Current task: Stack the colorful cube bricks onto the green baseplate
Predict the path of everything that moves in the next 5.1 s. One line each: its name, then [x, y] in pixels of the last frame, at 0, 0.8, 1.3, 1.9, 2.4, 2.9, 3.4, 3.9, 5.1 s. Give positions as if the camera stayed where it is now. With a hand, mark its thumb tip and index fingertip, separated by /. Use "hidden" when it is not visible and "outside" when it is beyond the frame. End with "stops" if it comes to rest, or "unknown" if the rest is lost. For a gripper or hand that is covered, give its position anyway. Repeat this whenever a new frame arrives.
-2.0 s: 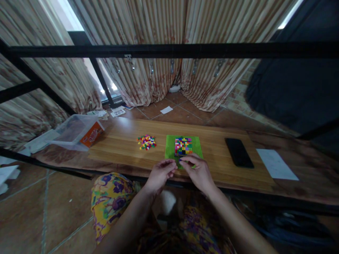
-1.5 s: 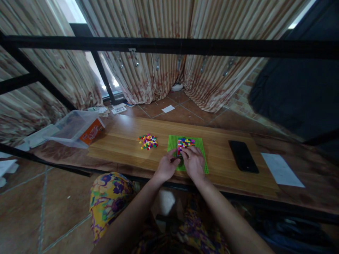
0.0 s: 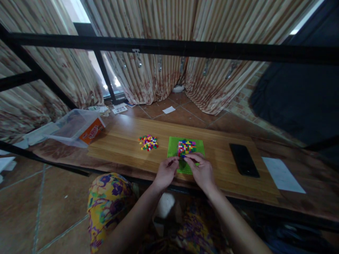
left hand: [181, 161]/[181, 161] [181, 163]/[180, 151] [181, 164]/[180, 152] [181, 165]/[180, 152] [180, 165]/[180, 152] [177, 166]/[173, 156] [183, 169]/[180, 162] [185, 171]/[182, 163] [187, 171]/[182, 167]
right hand: [186, 159]/[184, 158] [183, 153]/[179, 153] [185, 153]/[182, 151] [183, 153]/[179, 149] [183, 153]/[179, 149] [191, 160]/[187, 154] [184, 177]/[181, 171] [184, 176]/[180, 173] [187, 174]/[183, 173]

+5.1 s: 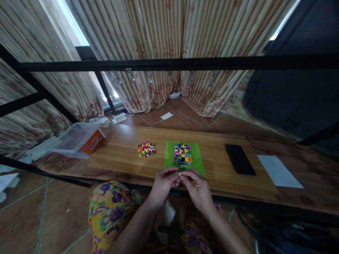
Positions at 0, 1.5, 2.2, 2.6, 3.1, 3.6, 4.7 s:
small pale cube brick: hidden hidden hidden hidden hidden [154, 155] [180, 155]
left hand: [182, 173]/[179, 171] [176, 169]/[179, 156] [176, 165]/[179, 157] [155, 170]/[156, 160] [136, 163]/[137, 159] stops
right hand: [183, 177]/[179, 176] [181, 156]/[179, 157] [182, 158]/[179, 157] [165, 170]/[160, 169] [153, 146]/[149, 146] [157, 157]/[152, 156] [181, 154]/[181, 155]

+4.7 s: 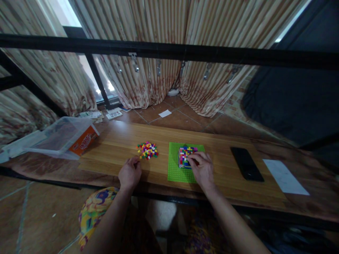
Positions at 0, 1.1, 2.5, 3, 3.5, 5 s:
right hand: [188, 158]/[187, 158] [179, 165]/[175, 161] [186, 171]/[181, 169] [191, 160]/[186, 159] [192, 160]/[188, 158] [171, 166]/[166, 168]

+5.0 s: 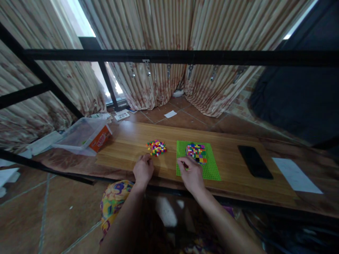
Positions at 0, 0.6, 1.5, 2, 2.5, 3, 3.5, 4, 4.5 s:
small cube brick: hidden hidden [195, 162] [197, 153] [201, 151] [197, 154] [197, 152] hidden hidden
right hand: [180, 161]/[176, 162] [163, 154]/[160, 154] [200, 166]/[193, 163] [200, 155]/[197, 154] [201, 154]/[198, 152] [200, 157]/[197, 156] [199, 153]/[196, 154] [198, 153]/[198, 153] [200, 152]/[198, 154]

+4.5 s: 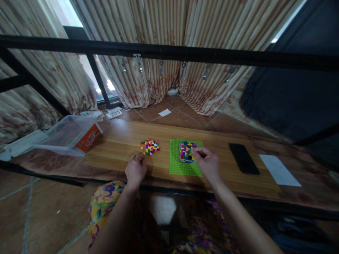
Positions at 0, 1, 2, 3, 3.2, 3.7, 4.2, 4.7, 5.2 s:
small colored cube brick: hidden [158, 151] [191, 149] hidden hidden hidden hidden hidden hidden
right hand: [192, 151]/[191, 153] [160, 153]/[158, 154] [194, 153]/[188, 150] [196, 153]/[193, 148] [196, 153]/[192, 147] [194, 154]/[191, 146] [194, 155]/[189, 148] [175, 168]/[171, 165] [152, 158]/[149, 155]

